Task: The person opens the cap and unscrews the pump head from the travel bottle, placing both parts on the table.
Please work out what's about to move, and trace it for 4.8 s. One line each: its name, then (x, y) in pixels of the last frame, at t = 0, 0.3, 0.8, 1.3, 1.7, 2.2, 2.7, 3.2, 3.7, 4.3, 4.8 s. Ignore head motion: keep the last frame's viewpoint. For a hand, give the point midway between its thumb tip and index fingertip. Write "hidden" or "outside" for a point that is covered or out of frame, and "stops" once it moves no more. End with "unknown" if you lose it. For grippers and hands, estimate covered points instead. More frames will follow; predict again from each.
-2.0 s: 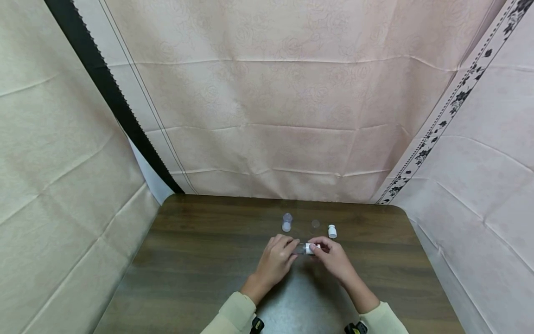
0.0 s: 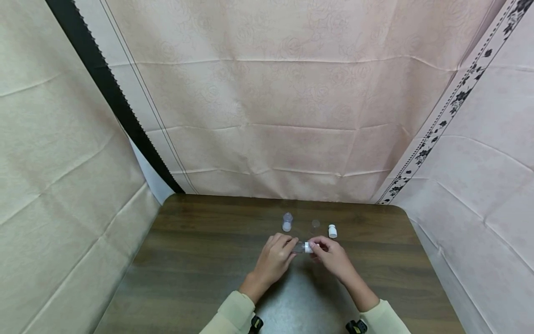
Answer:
white pump head: (310, 247) (311, 246) (312, 246) (313, 245) (317, 239) (326, 238) (335, 238) (337, 241) (335, 245) (336, 249) (337, 250)
right hand: (307, 244) (306, 245) (307, 244) (306, 245) (313, 240) (324, 238) (333, 238) (333, 241) (333, 245) (333, 249) (331, 249)

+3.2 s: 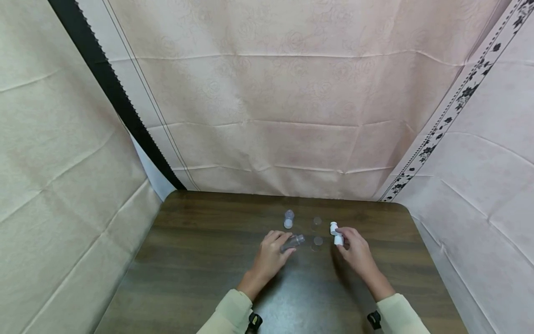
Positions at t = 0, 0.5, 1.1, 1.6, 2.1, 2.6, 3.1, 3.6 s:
clear plastic travel bottle: (292, 243) (291, 242) (291, 242) (290, 241) (289, 242) (287, 238) (285, 234) (285, 233)
left hand: (292, 242) (292, 241) (291, 241) (290, 241) (289, 240) (287, 237) (286, 233) (286, 231)

